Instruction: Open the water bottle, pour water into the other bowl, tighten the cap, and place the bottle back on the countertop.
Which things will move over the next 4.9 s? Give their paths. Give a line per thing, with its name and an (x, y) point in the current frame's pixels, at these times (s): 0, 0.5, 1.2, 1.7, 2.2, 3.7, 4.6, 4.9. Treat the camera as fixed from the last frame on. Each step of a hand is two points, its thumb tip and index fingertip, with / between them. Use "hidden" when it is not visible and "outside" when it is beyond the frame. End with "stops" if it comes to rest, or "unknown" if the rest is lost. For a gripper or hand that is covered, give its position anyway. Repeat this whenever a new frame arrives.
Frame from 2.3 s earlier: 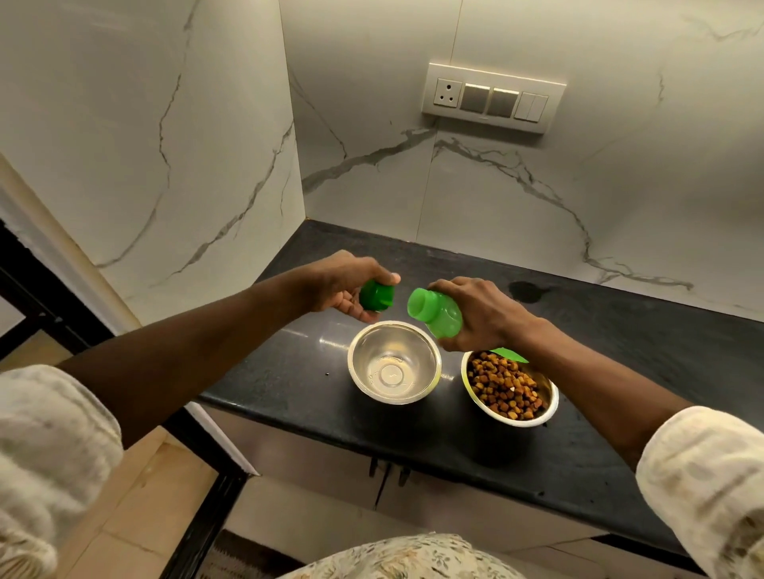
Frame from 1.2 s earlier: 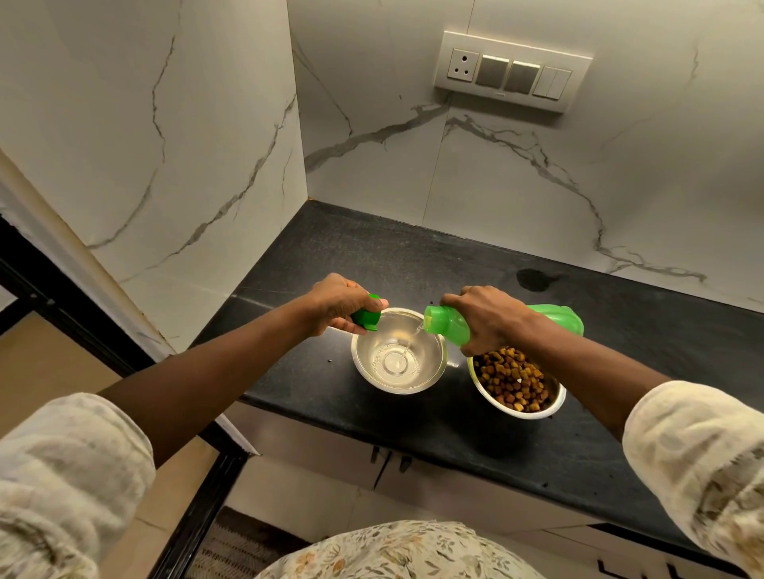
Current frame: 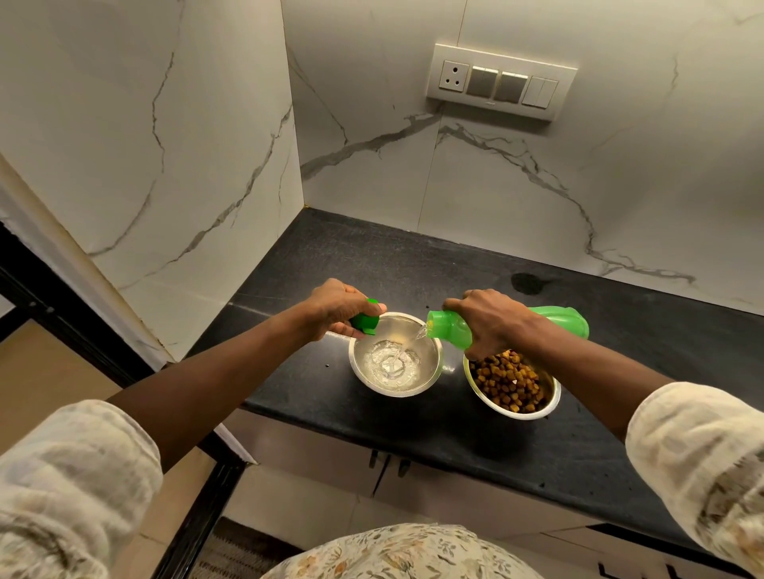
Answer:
green plastic water bottle: (511, 326) (513, 325) (514, 322) (516, 320) (518, 318) (495, 325) (540, 314) (561, 304)
dark green bottle cap: (365, 319) (368, 320) (371, 320) (372, 320) (374, 321) (411, 289) (519, 251) (549, 243)
left hand: (383, 312)/(373, 311) (386, 315)/(375, 313) (389, 316)/(378, 313) (391, 316)/(379, 313) (393, 316)/(380, 314) (427, 285)/(414, 284) (557, 229)/(534, 225) (551, 254)/(560, 249)
right hand: (465, 353)/(446, 307) (466, 354)/(446, 303) (467, 351)/(446, 301) (468, 351)/(446, 299) (469, 348)/(447, 295) (454, 335)/(448, 282) (508, 304)/(517, 264) (529, 297)/(536, 255)

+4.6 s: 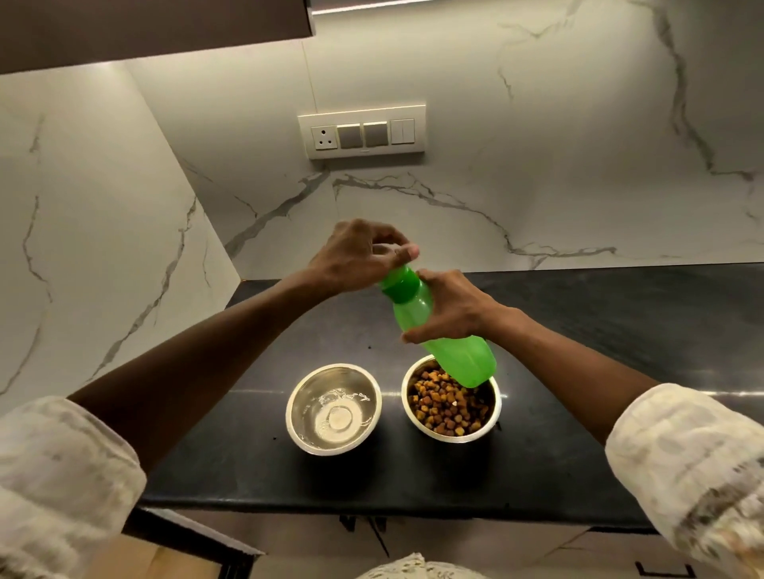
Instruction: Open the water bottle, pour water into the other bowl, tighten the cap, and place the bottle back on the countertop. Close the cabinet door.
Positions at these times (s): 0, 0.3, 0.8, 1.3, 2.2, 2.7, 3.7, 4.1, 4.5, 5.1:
green plastic water bottle: (443, 334) (460, 320) (469, 306) (479, 298) (474, 262) (467, 261) (469, 269) stops
dark green bottle cap: (400, 283) (426, 267) (446, 253) (465, 251) (481, 209) (476, 213) stops
left hand: (416, 257)/(403, 257) (422, 280)/(432, 273) (448, 269)/(458, 260) (453, 257)/(472, 254) (462, 238)/(473, 206) (430, 279)/(431, 257) (430, 318)/(444, 261) (537, 359)/(536, 256) outside unknown
right hand: (404, 335)/(409, 293) (425, 322)/(427, 279) (441, 308)/(439, 265) (458, 296)/(457, 261) (464, 248)/(469, 219) (451, 246)/(471, 220) (471, 274)/(518, 206) (529, 300)/(601, 196) outside unknown

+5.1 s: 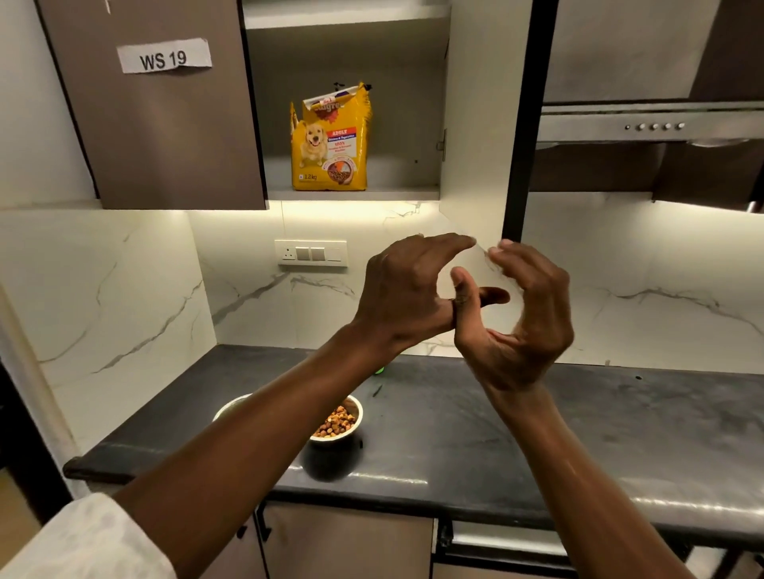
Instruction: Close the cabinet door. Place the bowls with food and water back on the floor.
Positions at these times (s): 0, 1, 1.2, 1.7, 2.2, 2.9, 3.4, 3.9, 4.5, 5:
steel water bowl: (233, 408) (233, 408) (233, 408) (233, 408) (233, 408) (233, 408) (233, 408) (233, 408) (241, 419) (127, 476)
steel bowl of kibble: (335, 419) (335, 419) (335, 419) (335, 419) (335, 419) (335, 419) (335, 419) (335, 419) (320, 417) (222, 429)
brown cabinet door with instruction sheet: (495, 107) (371, 129) (347, 128) (340, 124) (353, 127) (345, 150) (345, 150) hidden hidden hidden
left hand: (484, 293)/(457, 239) (304, 239)/(283, 208) (266, 233)/(248, 203) (253, 218)/(241, 194) (269, 208)/(257, 190) (265, 235)/(259, 216) (247, 319)/(245, 302) (234, 399)/(222, 399) (211, 437)/(211, 429) (84, 511)/(77, 498)
right hand: (464, 276)/(509, 250) (295, 235)/(317, 215) (259, 230)/(274, 210) (258, 216)/(260, 203) (289, 205)/(289, 196) (294, 235)/(295, 225) (305, 314)/(307, 303) (337, 383)/(346, 376) (342, 399)/(345, 403) (247, 403)/(248, 408)

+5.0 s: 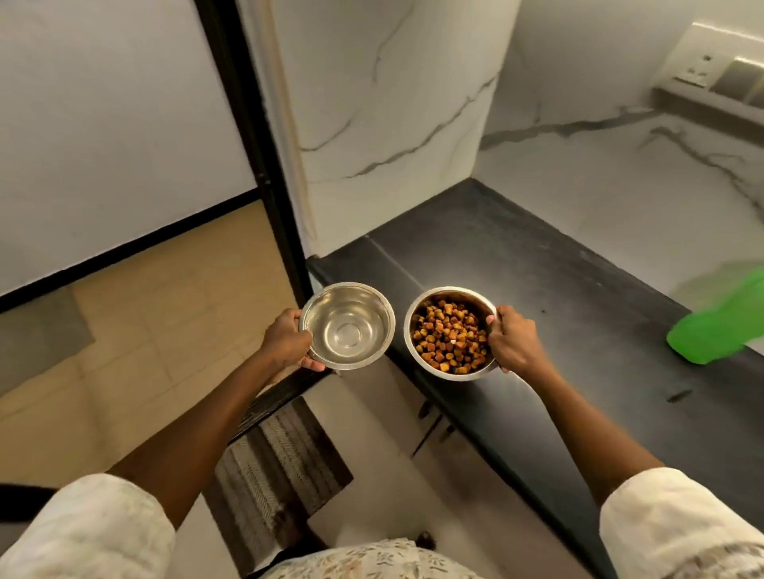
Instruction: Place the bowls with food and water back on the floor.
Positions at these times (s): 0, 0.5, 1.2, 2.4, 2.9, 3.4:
steel water bowl: (347, 326) (178, 325) (66, 282) (89, 276) (136, 304) (139, 302)
steel bowl of kibble: (451, 333) (279, 306) (148, 245) (133, 246) (170, 284) (170, 283)
left hand: (308, 340)/(306, 318) (132, 350)/(124, 331) (42, 300)/(18, 295) (75, 281)/(63, 280) (131, 311)/(119, 310) (134, 309)/(124, 311)
right hand: (493, 318)/(489, 320) (310, 287)/(312, 291) (175, 229)/(181, 233) (148, 245)/(153, 242) (182, 282)/(186, 280) (179, 281)/(188, 282)

